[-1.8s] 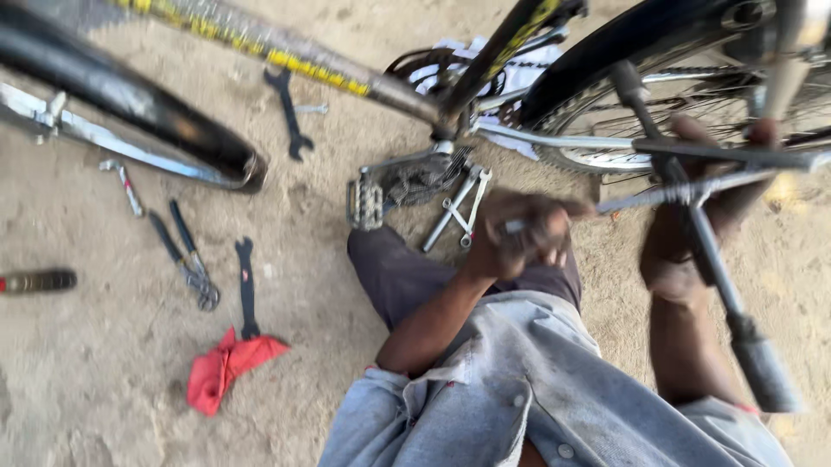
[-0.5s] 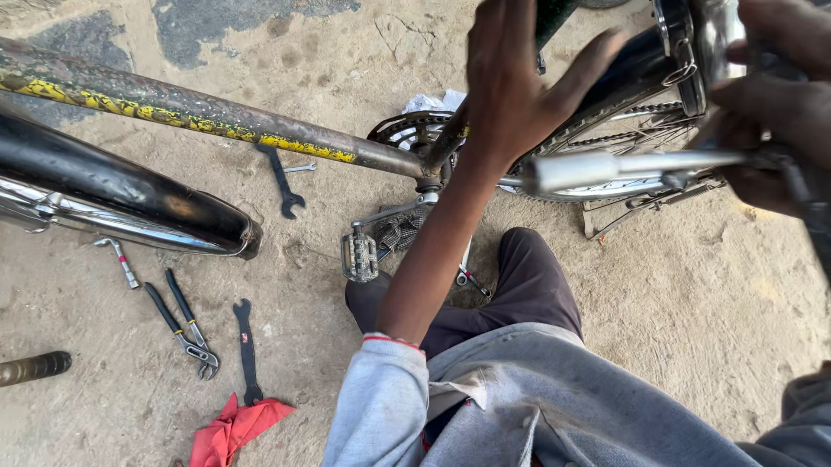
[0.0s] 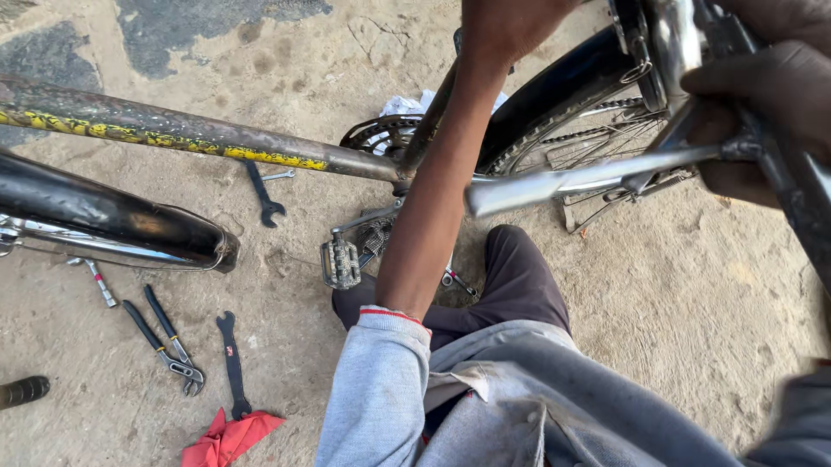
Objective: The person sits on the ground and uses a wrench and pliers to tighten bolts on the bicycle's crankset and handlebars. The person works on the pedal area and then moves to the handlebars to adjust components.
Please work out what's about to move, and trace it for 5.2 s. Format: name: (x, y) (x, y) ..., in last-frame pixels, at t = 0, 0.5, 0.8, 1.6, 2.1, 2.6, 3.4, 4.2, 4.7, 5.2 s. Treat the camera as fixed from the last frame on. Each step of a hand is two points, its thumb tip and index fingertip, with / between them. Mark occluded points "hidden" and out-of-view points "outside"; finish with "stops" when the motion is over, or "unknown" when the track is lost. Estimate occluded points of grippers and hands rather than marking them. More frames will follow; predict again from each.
cross-shaped socket wrench: (756, 148) (645, 228) (521, 272) (444, 269) (451, 278) stops
large adjustable wrench: hidden hidden hidden (313, 248) (313, 248) (313, 248) (383, 253) (549, 200) (595, 202) (586, 213)
dark checkered rag: (377, 239) (377, 239) (377, 239) (377, 239) (373, 228) (411, 251) stops
right hand: (677, 91)/(661, 96) (595, 225)/(587, 208) (512, 271)/(499, 257) (448, 266)/(428, 253) (388, 246)/(393, 216) (395, 260)/(405, 254) (448, 249)/(442, 254) (550, 182)/(521, 165) (586, 193)/(581, 121) (586, 203)/(578, 117)

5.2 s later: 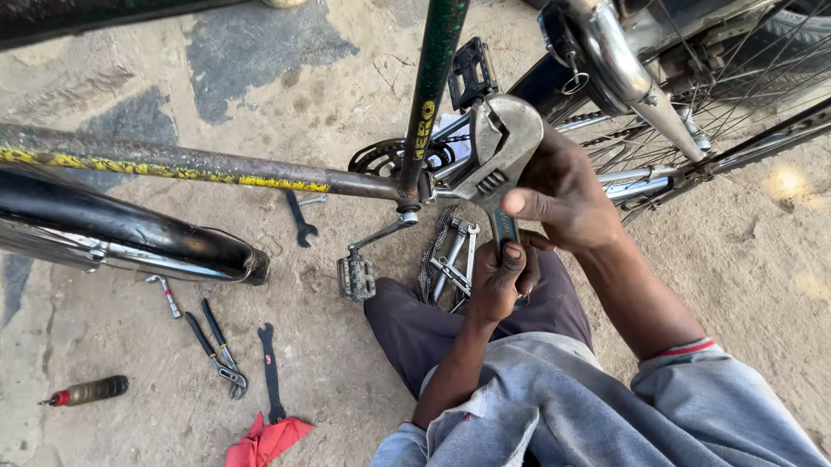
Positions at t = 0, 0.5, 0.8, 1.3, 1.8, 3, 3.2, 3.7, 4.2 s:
large adjustable wrench: (499, 208) (472, 205) (469, 201) (467, 202) (488, 188) (523, 193) (526, 201) stops
left hand: (513, 247)/(548, 251) (496, 238)/(530, 241) (491, 231)/(525, 233) (491, 235)/(522, 237) (510, 228)/(527, 241) (485, 116)/(499, 121) (468, 131)/(496, 138) (455, 133)/(488, 146) (453, 130)/(483, 151)
right hand: (499, 198)/(496, 123) (476, 186)/(483, 116) (474, 174)/(485, 107) (458, 171)/(473, 111) (494, 167)/(472, 172) (517, 173)/(510, 170) (519, 192)/(512, 189) stops

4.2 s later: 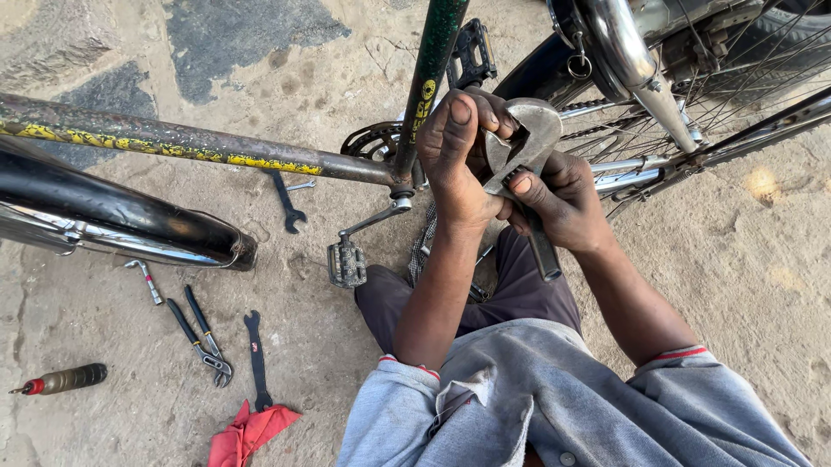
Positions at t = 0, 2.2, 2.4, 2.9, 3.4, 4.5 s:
large adjustable wrench: (526, 192) (501, 74) (513, 55) (513, 43) stops
left hand: (457, 112)/(485, 135) outside (522, 45)/(482, 19) (514, 15)/outside (522, 22)/(518, 8) (522, 15)/(522, 3)
right hand: (519, 178)/(506, 180) (518, 38)/(504, 44) (539, 28)/(495, 47) (553, 9)/(489, 18) (507, 84)/(489, 101) (505, 76)/(483, 93)

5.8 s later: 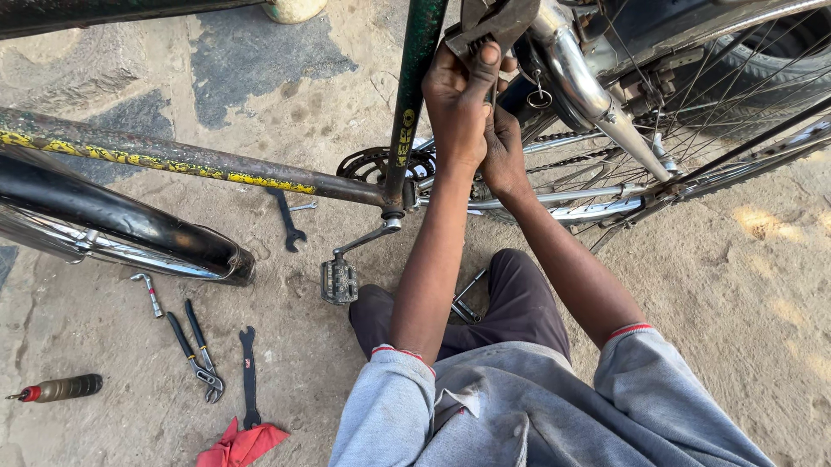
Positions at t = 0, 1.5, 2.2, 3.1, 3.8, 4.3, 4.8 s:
large adjustable wrench: (491, 84) (498, 78) (475, 85) outside outside outside outside
left hand: (493, 53)/(494, 46) (497, 46)/(480, 28) (488, 47)/(470, 26) (546, 27)/(534, 18) unknown
right hand: (478, 110)/(465, 119) (478, 127)/(478, 123) (454, 156)/(448, 150) (731, 43)/(772, 60) unknown

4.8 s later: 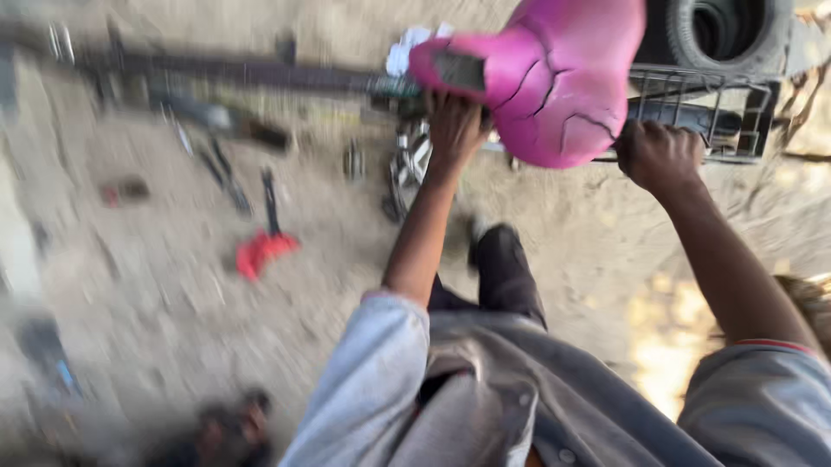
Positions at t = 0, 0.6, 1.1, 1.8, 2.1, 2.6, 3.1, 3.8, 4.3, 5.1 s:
large adjustable wrench: (621, 145) (533, 115) (559, 136) (570, 124) (569, 118) (550, 118) (520, 116) stops
left hand: (499, 116)/(476, 83) (549, 115)/(500, 119) (549, 109)/(493, 125) (550, 106)/(497, 119) (549, 100)/(501, 112) (535, 102)/(498, 111) (535, 107)/(494, 114) (529, 107)/(497, 111) (516, 111)/(492, 110) (529, 106)/(488, 116)
right hand: (625, 140)/(640, 136) (612, 139)/(606, 138) (610, 145)/(595, 135) (621, 137)/(621, 130) (624, 138)/(616, 125) (609, 131)/(610, 130) (604, 134)/(605, 134) (623, 125)/(618, 131) (612, 135)/(623, 129) (613, 131)/(606, 134)

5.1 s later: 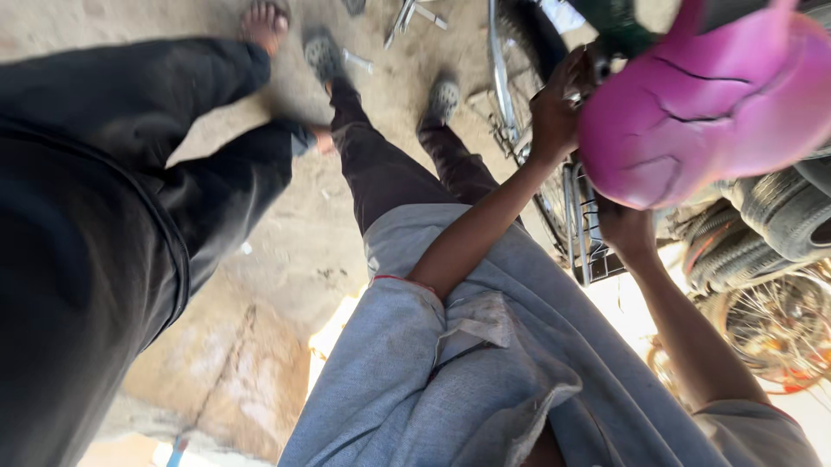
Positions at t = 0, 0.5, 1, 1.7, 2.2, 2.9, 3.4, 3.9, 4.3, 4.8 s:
large adjustable wrench: (593, 91) (599, 124) (602, 122) (605, 144) (609, 140) (599, 138) (598, 127) (559, 150) (598, 161) (610, 149)
left hand: (605, 94)/(576, 49) (615, 108)/(583, 55) (613, 102)/(586, 58) (588, 94)/(577, 66) (596, 89)/(581, 55) (597, 78)/(584, 33) (594, 73)/(579, 31) (541, 91)/(551, 81) (578, 93)/(586, 82) (602, 100)/(590, 66)
right hand: (602, 190)/(595, 185) (599, 186)/(598, 189) (611, 196)/(605, 204) (623, 227)/(636, 214) (616, 217)/(626, 203) (596, 186)/(607, 174) (594, 170)/(615, 168) (566, 204)/(579, 200) (594, 228)/(599, 229) (609, 225)/(616, 228)

